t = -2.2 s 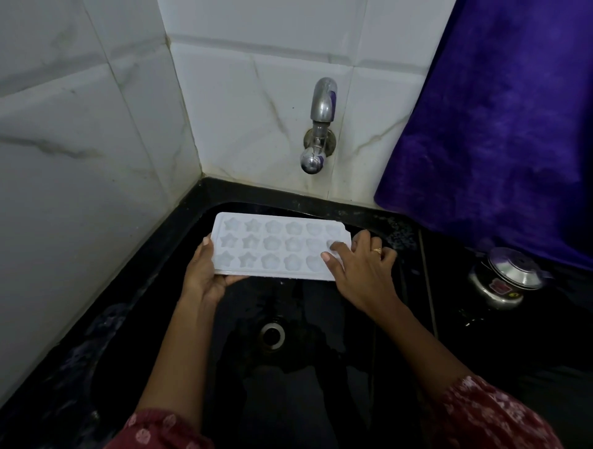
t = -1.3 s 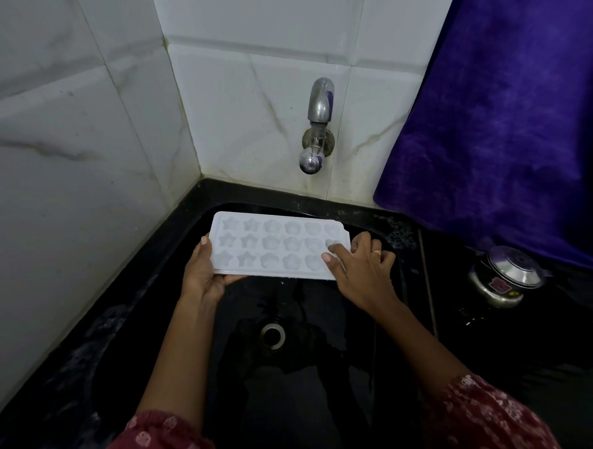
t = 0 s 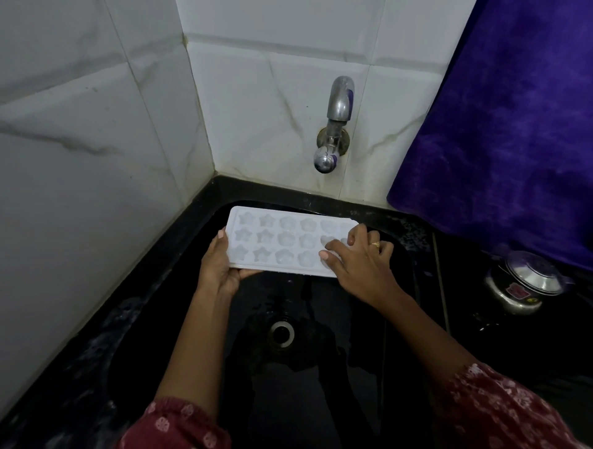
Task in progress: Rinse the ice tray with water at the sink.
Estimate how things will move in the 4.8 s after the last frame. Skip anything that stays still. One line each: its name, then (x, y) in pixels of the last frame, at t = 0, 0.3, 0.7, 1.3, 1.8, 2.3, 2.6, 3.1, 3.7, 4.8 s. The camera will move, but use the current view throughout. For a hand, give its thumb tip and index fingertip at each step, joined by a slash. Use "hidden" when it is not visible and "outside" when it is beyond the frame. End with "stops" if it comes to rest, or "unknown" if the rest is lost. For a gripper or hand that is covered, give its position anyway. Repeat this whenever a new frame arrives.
white ice tray: (294, 243) (295, 241) (297, 239) (299, 240) (305, 242) (304, 242) (306, 243) (308, 244) (306, 242) (302, 245)
left hand: (224, 229)/(236, 226) (226, 226)/(238, 225) (226, 224)/(240, 222) (229, 226)/(242, 224) stops
right hand: (323, 251)/(325, 242) (306, 249)/(309, 238) (308, 249)/(312, 239) (308, 243)/(311, 229) (289, 250)/(290, 239) (288, 247)/(289, 237) (271, 248)/(274, 231) (269, 248)/(272, 236) (269, 235)/(272, 222) (259, 243)/(260, 228)

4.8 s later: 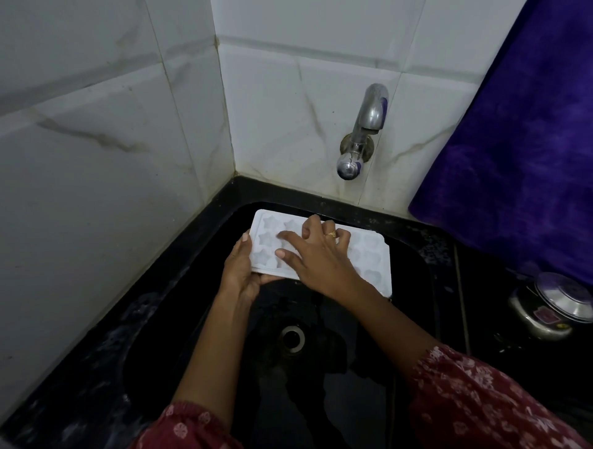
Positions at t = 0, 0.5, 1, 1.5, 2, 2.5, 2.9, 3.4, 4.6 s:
white ice tray: (320, 252) (309, 248) (305, 247) (307, 248) (308, 246) (310, 243) (312, 244) (315, 246) (319, 245)
left hand: (248, 232)/(263, 230) (240, 231)/(253, 229) (236, 231)/(249, 229) (237, 232)/(251, 229) (239, 229)/(253, 227) (240, 227)/(254, 225) (242, 229)/(256, 226) (245, 229)/(258, 228) (247, 229)/(262, 228)
right hand: (278, 248)/(279, 232) (357, 274)/(360, 268) (357, 276)/(361, 269) (358, 275)/(360, 270) (334, 276)/(337, 265) (337, 275)/(338, 265) (326, 275)/(329, 262) (323, 277)/(326, 268) (304, 273)/(309, 259)

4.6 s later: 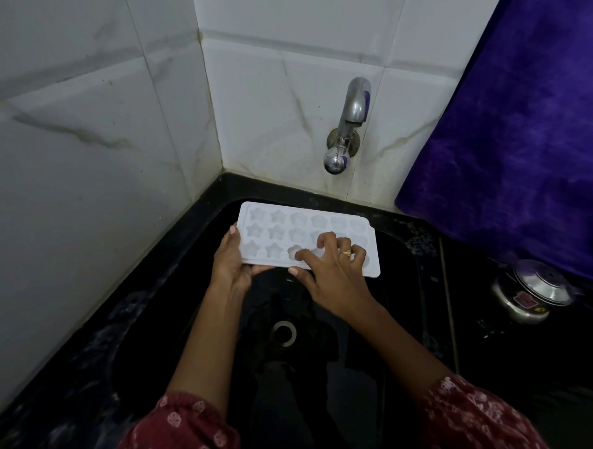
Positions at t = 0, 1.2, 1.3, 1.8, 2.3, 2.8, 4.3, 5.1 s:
white ice tray: (308, 239) (313, 240) (312, 241) (314, 242) (315, 243) (311, 246) (330, 269) (529, 386)
left hand: (236, 225)/(251, 223) (241, 225)/(256, 223) (242, 225)/(255, 223) (242, 227)/(257, 225) (243, 230)/(257, 227) (241, 232)/(257, 231) (258, 256)/(257, 237) (440, 347)/(433, 334)
right hand: (293, 267)/(298, 253) (272, 262)/(279, 248) (270, 263)/(277, 248) (260, 259)/(264, 243) (255, 257)/(257, 256) (285, 236)/(290, 217) (392, 287)/(394, 263) outside

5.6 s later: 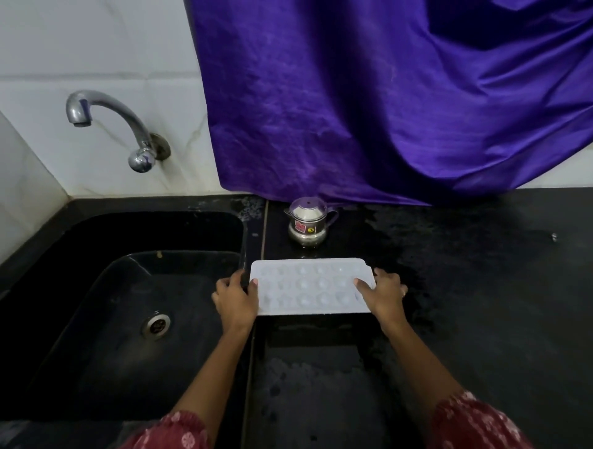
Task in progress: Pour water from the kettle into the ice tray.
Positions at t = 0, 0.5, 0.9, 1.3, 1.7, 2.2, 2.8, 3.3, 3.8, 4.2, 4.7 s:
small steel kettle with lid: (309, 221) (309, 221) (310, 221) (315, 215) (354, 224) (394, 243) (403, 255) (399, 258) (397, 258) (390, 258) (385, 255)
left hand: (252, 280)/(240, 270) (305, 229)/(277, 210) (306, 223)/(289, 209) (307, 215)/(291, 201) (342, 222)/(327, 206) (307, 301)/(278, 246) (296, 314)/(251, 263) stops
right hand: (358, 278)/(373, 270) (336, 216)/(340, 207) (332, 215)/(329, 210) (340, 202)/(337, 202) (384, 196)/(382, 205) (427, 207)/(428, 220) (426, 218)/(431, 230) (413, 218)/(421, 230) (419, 221)/(425, 234) (414, 220)/(417, 232) (400, 215)/(406, 227)

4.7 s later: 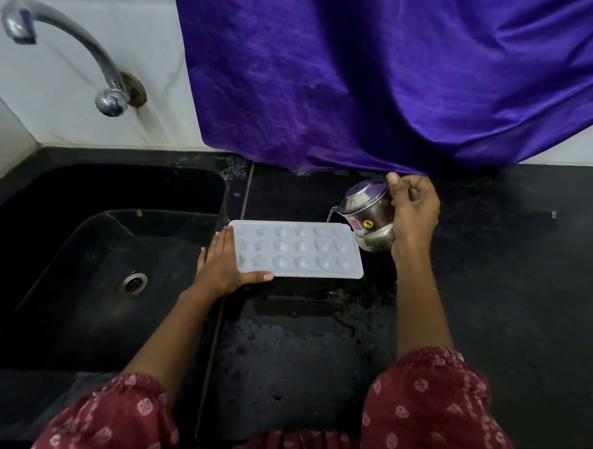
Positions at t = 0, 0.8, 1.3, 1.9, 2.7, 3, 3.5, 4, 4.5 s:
small steel kettle with lid: (370, 216) (362, 216) (346, 215) (343, 213) (327, 215) (324, 215) (322, 213) (312, 211) (300, 209)
right hand: (390, 172)/(395, 186) (393, 175)/(394, 188) (365, 169)/(371, 184) (360, 167)/(368, 181) (343, 172)/(349, 185) (337, 171)/(345, 183) (336, 170)/(344, 182) (328, 168)/(334, 180) (309, 165)/(317, 176)

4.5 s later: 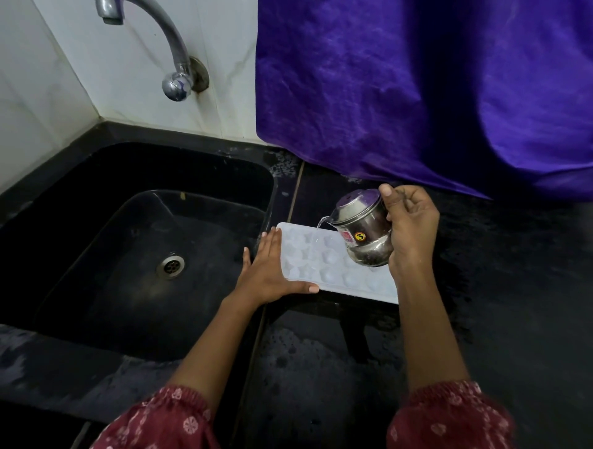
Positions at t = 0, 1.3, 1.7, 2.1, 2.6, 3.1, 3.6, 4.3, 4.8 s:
small steel kettle with lid: (364, 228) (337, 225) (335, 225) (350, 224) (440, 252) (466, 277) (465, 275) (453, 269) (440, 268)
right hand: (381, 182)/(389, 195) (351, 181)/(360, 192) (346, 180)/(356, 192) (377, 180)/(380, 196) (483, 209)/(488, 226) (501, 232)/(508, 246) (496, 229)/(506, 245) (489, 225)/(494, 240) (463, 222)/(474, 237)

